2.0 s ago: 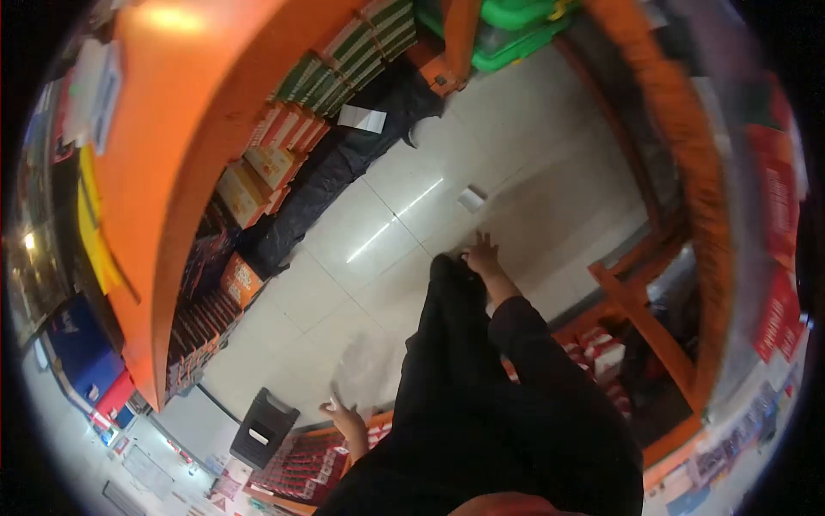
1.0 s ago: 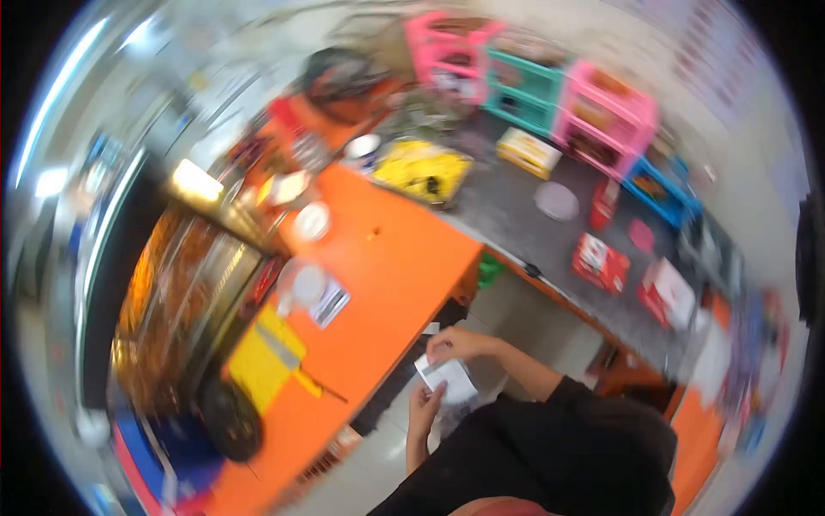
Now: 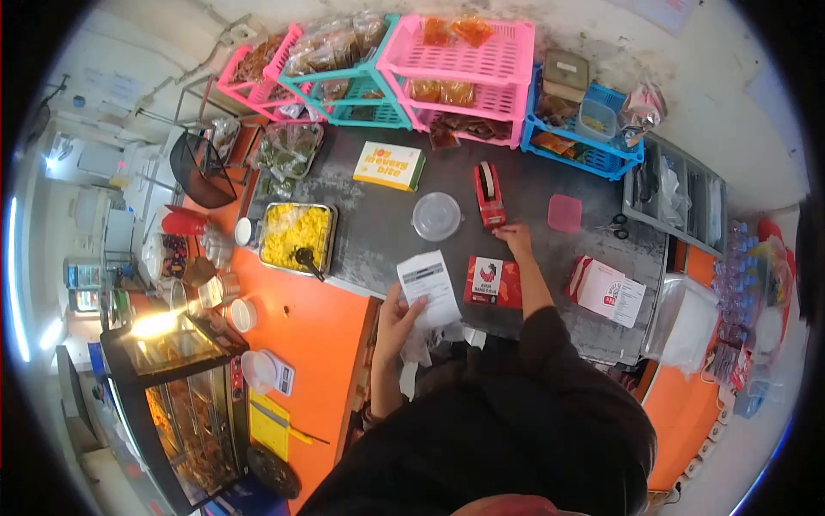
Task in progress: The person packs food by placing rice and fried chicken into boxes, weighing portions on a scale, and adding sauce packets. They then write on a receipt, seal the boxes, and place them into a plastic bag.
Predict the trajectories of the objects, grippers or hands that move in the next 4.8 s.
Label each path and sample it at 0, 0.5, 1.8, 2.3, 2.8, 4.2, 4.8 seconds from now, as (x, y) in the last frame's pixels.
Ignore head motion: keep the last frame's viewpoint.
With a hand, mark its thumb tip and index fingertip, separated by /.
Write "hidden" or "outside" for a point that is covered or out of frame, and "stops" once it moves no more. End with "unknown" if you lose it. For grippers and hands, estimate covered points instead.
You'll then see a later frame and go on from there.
white paper receipt: (428, 289) (468, 283) (521, 280) (519, 285) (520, 280) (527, 284) (527, 284)
clear plastic bag: (425, 341) (437, 332) (458, 276) (458, 276) (430, 293) (592, 356) (602, 346)
red and white food box with rooster logo: (492, 283) (492, 283) (492, 283) (504, 287) (501, 282) (511, 286) (511, 286)
left hand: (424, 301)/(415, 278) (462, 287)/(462, 258) (519, 266)/(518, 243) (516, 269)/(522, 260) (460, 286)/(475, 234) (561, 348)/(572, 316) (551, 348)/(573, 338)
right hand: (491, 230)/(491, 227) (480, 225)/(489, 209) (515, 306)/(507, 312) (512, 305)/(508, 313) (509, 304)/(529, 279) (629, 361)/(635, 356) (547, 351)/(541, 327)

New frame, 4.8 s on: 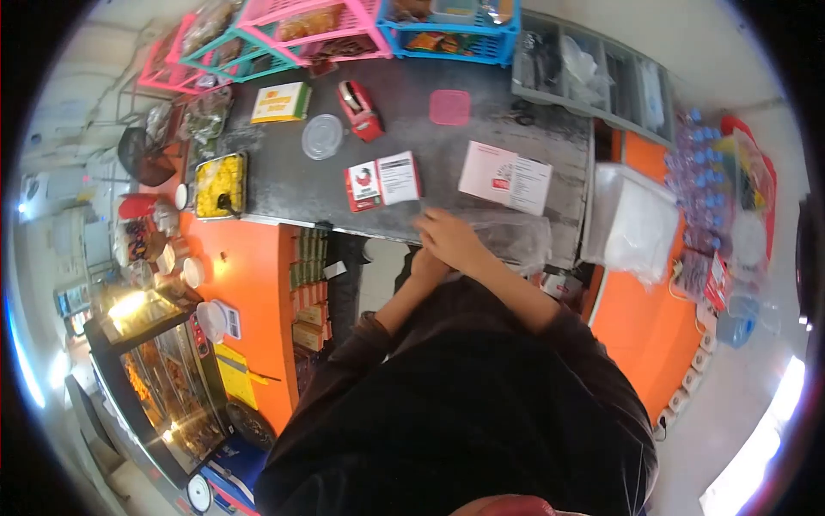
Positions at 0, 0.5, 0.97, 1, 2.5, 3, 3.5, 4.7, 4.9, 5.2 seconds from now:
white paper receipt: (398, 178) (387, 178) (439, 217) (438, 215) (443, 211) (438, 211) (433, 212) (433, 212) (433, 212) (426, 196)
clear plastic bag: (505, 240) (442, 245) (421, 206) (422, 204) (394, 198) (383, 207) (377, 212) (378, 209) (379, 218) (401, 260)
red and white food box with rooster logo: (383, 182) (343, 188) (412, 224) (411, 220) (423, 212) (416, 219) (413, 213) (413, 213) (413, 213) (366, 212)
left hand: (449, 247)/(463, 231) (403, 252)/(397, 216) (377, 238)/(379, 200) (375, 237)/(378, 198) (333, 234)/(339, 200) (335, 234)/(337, 199) (302, 235)/(319, 196) (401, 226)/(400, 195) (397, 215)/(401, 195) (401, 236)/(412, 225)
right hand: (429, 246)/(414, 218) (361, 221)/(315, 154) (409, 253)/(386, 208) (407, 252)/(381, 208) (364, 228)/(367, 224) (399, 247)/(388, 205) (432, 225)/(449, 218) (368, 208)/(394, 185) (337, 213)/(355, 170) (307, 212)/(330, 205)

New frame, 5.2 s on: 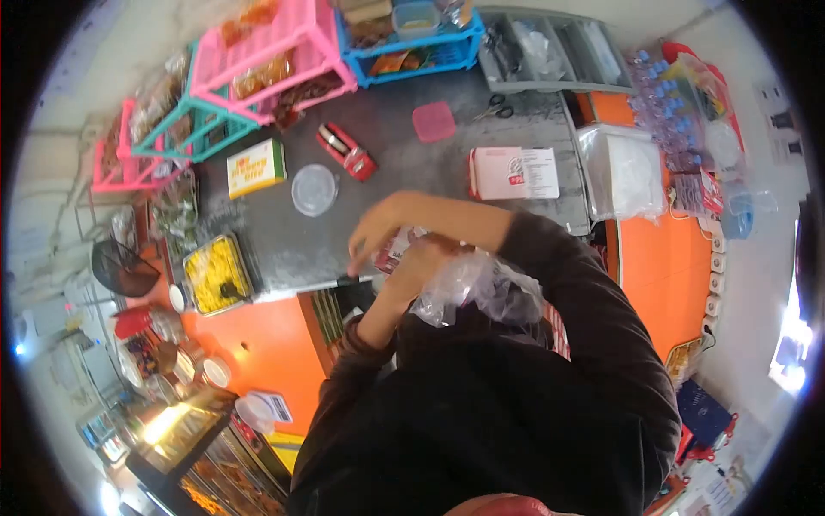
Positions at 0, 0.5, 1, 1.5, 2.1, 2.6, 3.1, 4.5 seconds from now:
white paper receipt: (442, 215) (424, 191) (435, 195) (435, 195) (435, 195) (435, 195) (435, 195) (426, 191)
clear plastic bag: (464, 284) (435, 214) (419, 210) (409, 219) (399, 205) (411, 216) (414, 227) (417, 210)
red and white food box with rooster logo: (402, 250) (411, 205) (423, 208) (423, 208) (423, 208) (423, 208) (423, 208) (421, 215)
thin cable tie: hidden hidden hidden (516, 45) (429, 221) (431, 212) (432, 204) hidden
left hand: (457, 261)/(463, 247) (419, 215)/(415, 201) (415, 217)/(405, 209) (418, 224)/(404, 214) (416, 211)/(410, 212) (418, 228)/(413, 215) (414, 233)/(416, 218) (420, 223)/(413, 196)
right hand: (358, 271)/(369, 256) (437, 302)/(431, 304) (491, 63)/(490, 65) (519, 42)/(520, 44) (435, 221)/(436, 211) (432, 225)/(436, 212) (425, 210)/(444, 197) (419, 207)/(426, 181)

